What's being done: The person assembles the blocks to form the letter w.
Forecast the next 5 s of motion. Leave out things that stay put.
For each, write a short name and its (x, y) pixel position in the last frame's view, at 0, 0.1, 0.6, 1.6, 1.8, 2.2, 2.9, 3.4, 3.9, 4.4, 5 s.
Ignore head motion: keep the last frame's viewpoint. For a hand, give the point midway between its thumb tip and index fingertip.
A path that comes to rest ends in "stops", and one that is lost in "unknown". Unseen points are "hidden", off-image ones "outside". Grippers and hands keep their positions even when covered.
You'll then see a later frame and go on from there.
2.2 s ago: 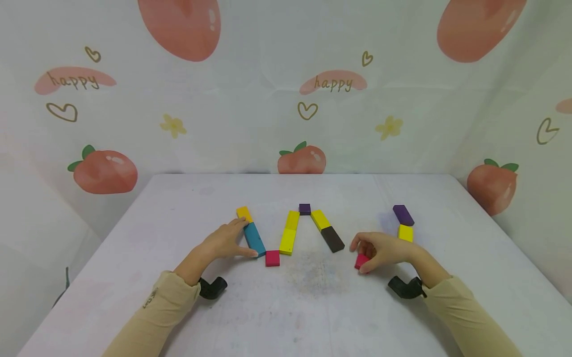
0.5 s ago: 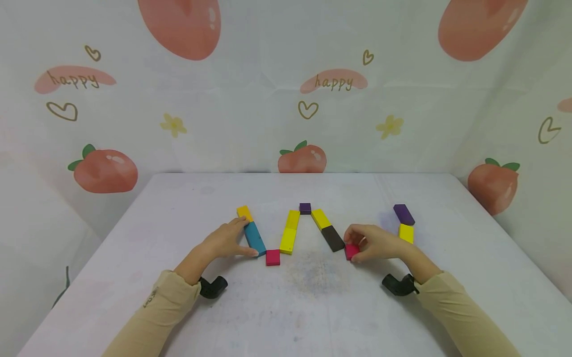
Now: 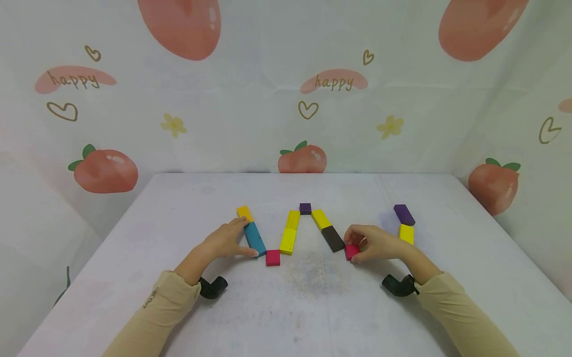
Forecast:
long yellow block: (407, 235) (407, 235) (407, 235) (407, 235) (407, 235) (407, 235) (407, 242) (399, 237) (386, 233) (377, 232) (372, 232)
right hand: (349, 254) (349, 254) (351, 254) (388, 231) (391, 232) (396, 237) (395, 242) (388, 238) (377, 234) (369, 232) (361, 233)

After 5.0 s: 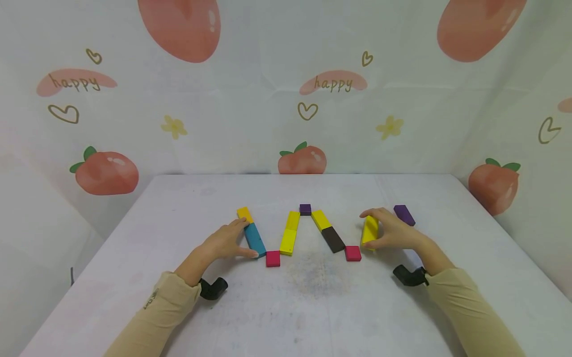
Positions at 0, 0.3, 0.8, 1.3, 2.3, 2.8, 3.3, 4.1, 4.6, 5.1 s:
right hand: (361, 233) (359, 234) (358, 234) (358, 234) (365, 236) (365, 236) (365, 236) (364, 236) (367, 234) (384, 223)

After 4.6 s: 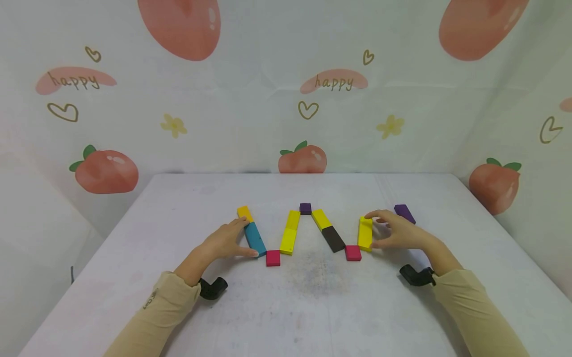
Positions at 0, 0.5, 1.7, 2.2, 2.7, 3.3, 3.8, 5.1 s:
long purple block: (405, 213) (405, 213) (405, 213) (404, 214) (402, 213) (391, 210) (383, 209) (367, 208)
right hand: (367, 233) (384, 223) (402, 215) (402, 216) (400, 213) (389, 210) (380, 208) (364, 208)

